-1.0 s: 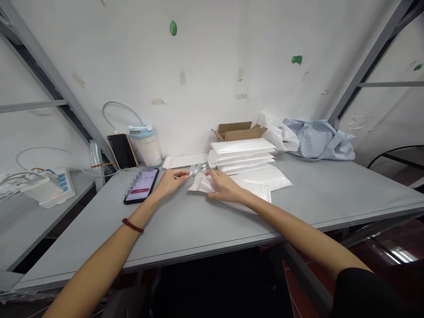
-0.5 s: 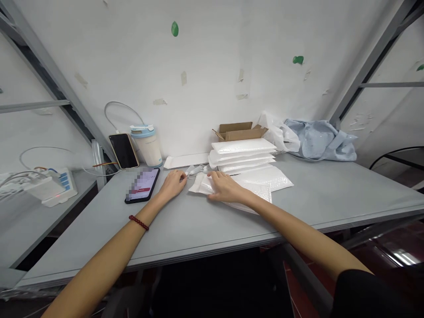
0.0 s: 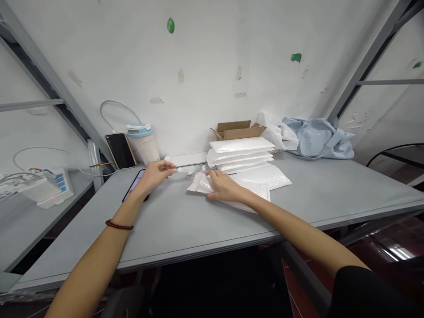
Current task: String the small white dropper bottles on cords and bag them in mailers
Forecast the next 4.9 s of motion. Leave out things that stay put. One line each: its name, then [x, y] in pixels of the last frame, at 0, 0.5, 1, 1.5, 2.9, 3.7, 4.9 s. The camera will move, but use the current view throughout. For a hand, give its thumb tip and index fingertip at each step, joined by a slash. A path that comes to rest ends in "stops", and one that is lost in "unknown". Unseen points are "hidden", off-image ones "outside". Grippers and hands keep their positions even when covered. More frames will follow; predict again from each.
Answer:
white bubble mailer: [229, 189] [230, 192] [231, 194] [229, 194] [230, 193] [231, 194] [221, 183]
small white dropper bottle on cord: [187, 166] [197, 181] hidden hidden hidden hidden hidden
small white dropper bottle on cord: hidden hidden hidden [194, 171] [199, 180] hidden hidden
left hand: [177, 170]/[176, 170] [194, 186]/[194, 187] [204, 195]/[206, 197] [189, 176]/[187, 176] [198, 182]/[198, 182] [207, 188]/[202, 187] [184, 163]/[179, 160]
right hand: [208, 196]/[206, 177] [209, 199]/[203, 179] [207, 203]/[199, 184] [207, 201]/[199, 181] [206, 199]/[200, 180] [204, 201]/[202, 183] [208, 185]/[207, 168]

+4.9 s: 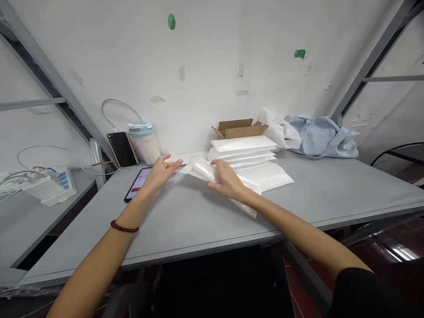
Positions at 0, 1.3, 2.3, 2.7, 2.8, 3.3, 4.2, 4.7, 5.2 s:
white bubble mailer: [222, 182] [227, 182] [263, 171] stops
white bubble mailer: [185, 156] [185, 156] [185, 156] [185, 156] [185, 156] [191, 154] [175, 135] [218, 166] [228, 179]
left hand: [185, 162]/[180, 158] [197, 178]/[199, 177] [229, 174]/[228, 182] [192, 163]/[193, 163] [185, 163]/[185, 161] [181, 161]/[184, 163] [156, 153]/[163, 147] [199, 174]/[201, 169] [196, 178]/[198, 177]
right hand: [209, 184]/[208, 166] [209, 176]/[207, 178] [202, 233]/[196, 231] [199, 208]/[199, 209] [200, 200]/[200, 202] [200, 196]/[202, 198] [207, 177]/[202, 174] [218, 169]/[214, 173] [208, 195]/[205, 172]

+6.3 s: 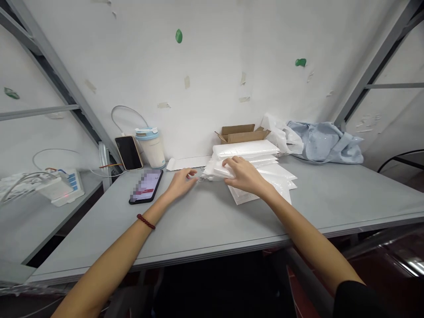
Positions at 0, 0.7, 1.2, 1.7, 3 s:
white bubble mailer: [245, 179] [244, 181] [240, 183] [248, 174] [236, 181]
small white dropper bottle on cord: [201, 176] [195, 169] [202, 171] hidden hidden
left hand: [198, 178]/[197, 175] [189, 171]/[188, 170] [204, 175]/[201, 173] [200, 173]/[202, 170] [200, 172]/[199, 173]
right hand: [227, 179]/[223, 168] [225, 182]/[221, 169] [222, 185]/[217, 171] [229, 169]/[228, 157] [221, 184]/[215, 172]

